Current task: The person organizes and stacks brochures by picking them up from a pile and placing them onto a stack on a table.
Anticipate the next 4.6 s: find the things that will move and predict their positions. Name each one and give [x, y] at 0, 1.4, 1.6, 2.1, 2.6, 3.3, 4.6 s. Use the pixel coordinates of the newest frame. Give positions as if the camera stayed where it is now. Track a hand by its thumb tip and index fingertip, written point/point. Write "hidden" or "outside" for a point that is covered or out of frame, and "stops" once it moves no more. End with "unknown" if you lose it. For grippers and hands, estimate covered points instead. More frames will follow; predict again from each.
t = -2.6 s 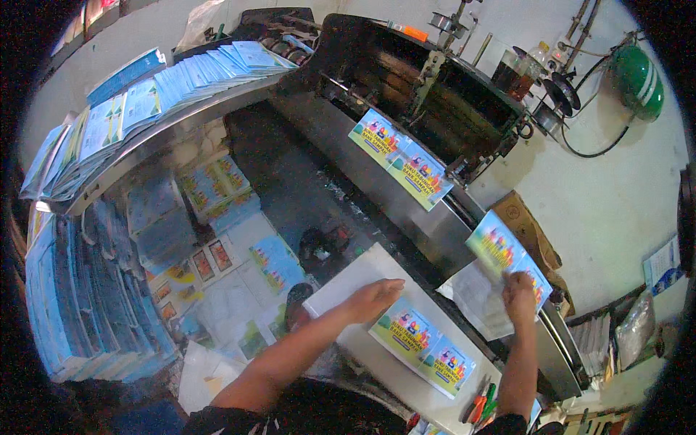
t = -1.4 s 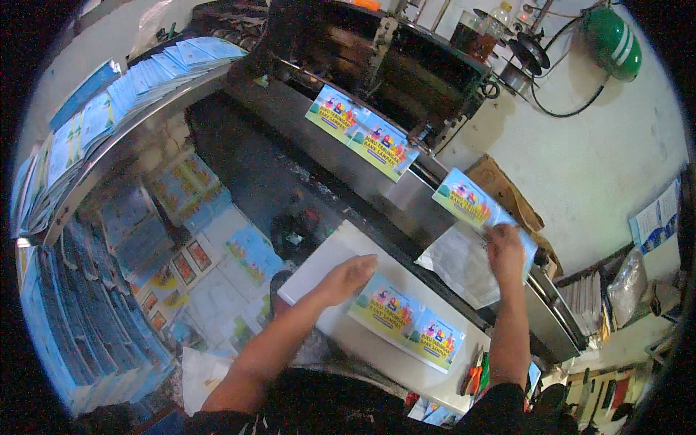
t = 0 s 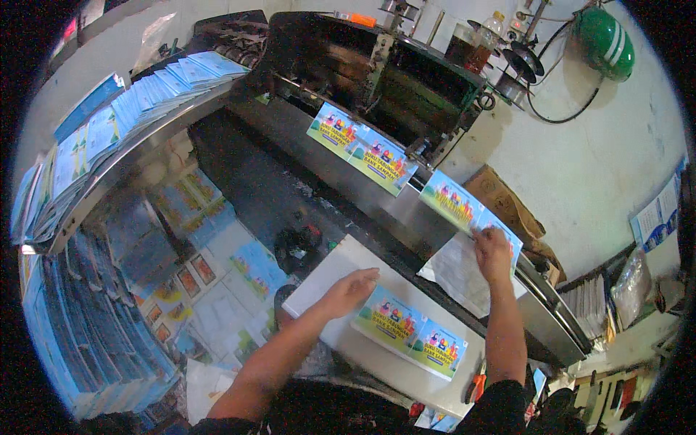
colorful printed brochure: [471, 216] [359, 143] [359, 143] [359, 143] hidden hidden hidden
colorful printed brochure: [410, 332] [481, 191] [471, 227] [365, 148] [365, 148] [365, 148] hidden
colorful printed brochure: hidden [410, 331] [410, 331] [407, 331] [483, 233] stops
colorful printed brochure: hidden hidden hidden hidden [411, 329] [410, 327] [381, 143]
right hand: [481, 245]/[478, 231] [499, 235]/[498, 215] [474, 267]/[473, 252] [416, 364]/[418, 334] [521, 256]/[523, 243] [419, 356]/[421, 326] [436, 324]/[438, 303]

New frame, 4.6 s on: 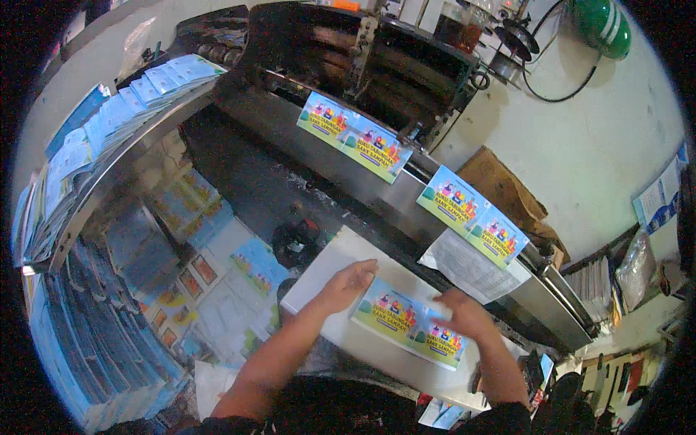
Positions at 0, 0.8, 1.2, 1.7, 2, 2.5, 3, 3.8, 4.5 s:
colorful printed brochure: [410, 323] [500, 186] [476, 216] [365, 138] [365, 138] [365, 138] [365, 138] hidden hidden
colorful printed brochure: hidden [415, 320] [415, 320] [414, 316] [431, 296] [480, 199] [369, 135] stops
colorful printed brochure: hidden hidden hidden hidden hidden [417, 316] [416, 313] [408, 333] [402, 336]
left hand: [369, 277]/[374, 264] [370, 272]/[374, 260] [373, 271]/[377, 261] [371, 269]/[377, 258] [373, 267]/[378, 257] [374, 266]/[379, 255] [375, 266]/[379, 254] [384, 267]/[386, 253] [382, 266]/[384, 251]
right hand: [436, 321]/[438, 298] [535, 231]/[533, 209] [481, 252]/[482, 242] [427, 350]/[427, 321] [484, 293]/[480, 286] [492, 233]/[488, 217] [427, 352]/[428, 317] [434, 361]/[430, 346] [414, 372]/[417, 348]

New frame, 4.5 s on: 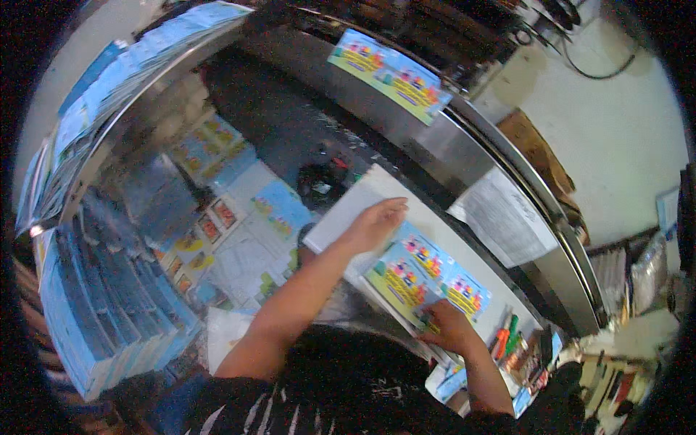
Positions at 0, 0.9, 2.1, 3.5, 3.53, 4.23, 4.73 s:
colorful printed brochure: [415, 296] [514, 178] [514, 178] hidden hidden hidden hidden
colorful printed brochure: [440, 272] [440, 272] [489, 231] [369, 71] stops
left hand: [399, 218]/[403, 202] [391, 212]/[397, 201] [393, 205]/[403, 200] [396, 209]/[402, 198] [397, 209]/[402, 197] [352, 282]/[350, 264] [218, 308]/[224, 306]
right hand: [424, 337]/[429, 310] [445, 286]/[453, 258] [536, 255]/[536, 240] [454, 235]/[462, 233] [454, 235]/[462, 233] [463, 227]/[465, 230] [473, 241]/[474, 245]

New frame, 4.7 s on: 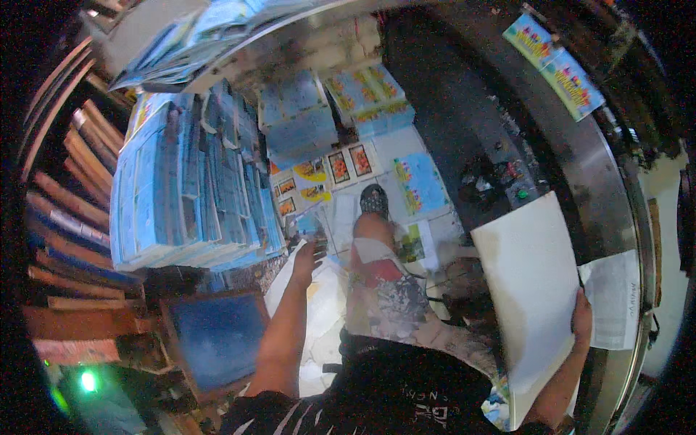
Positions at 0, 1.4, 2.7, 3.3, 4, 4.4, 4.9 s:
thick stack of blue brochures: [383, 115] [381, 120] [387, 117] [382, 118] [386, 119] [385, 122] [386, 130]
left hand: [315, 240]/[322, 242] [361, 123]/[364, 124] [354, 116]/[366, 118] [360, 114]/[360, 116] [360, 122]/[361, 124] [362, 134]/[359, 136] [357, 151]/[358, 154]

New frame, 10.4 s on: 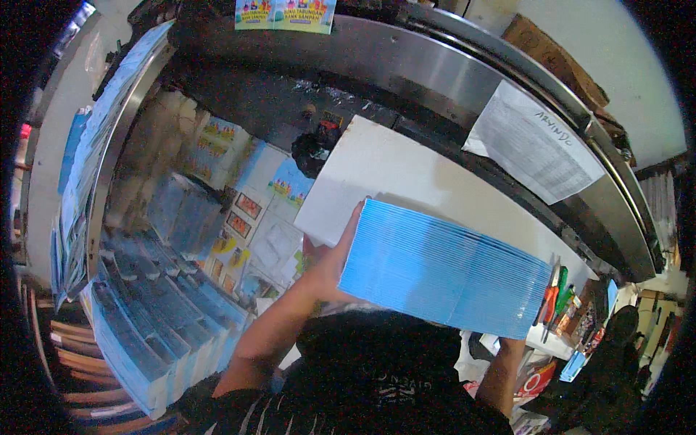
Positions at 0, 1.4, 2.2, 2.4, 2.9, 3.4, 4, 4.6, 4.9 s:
thick stack of blue brochures: [440, 270] [452, 286] stops
colorful printed brochure: hidden [456, 308] [588, 37] [533, 114] [325, 42] [325, 42] [325, 42] hidden hidden
colorful printed brochure: hidden hidden [455, 282] [455, 282] [452, 280] [485, 233] [346, 33] stops
colorful printed brochure: hidden hidden hidden hidden hidden [445, 295] [453, 279] [477, 249] [579, 93]
left hand: [382, 303]/[362, 206] [370, 183]/[352, 163] [386, 309]/[371, 224] [383, 306]/[374, 234] [358, 255]/[380, 202] [369, 274]/[380, 208] [378, 258]/[382, 204] [375, 251]/[384, 205] [394, 257]/[397, 202]
right hand: [500, 307]/[513, 290] [443, 331]/[469, 300] [609, 117]/[595, 76] [531, 151]/[524, 126] [445, 328]/[460, 287] [569, 241]/[566, 216] [459, 324]/[472, 281] [553, 268]/[548, 248] [593, 136]/[584, 111]

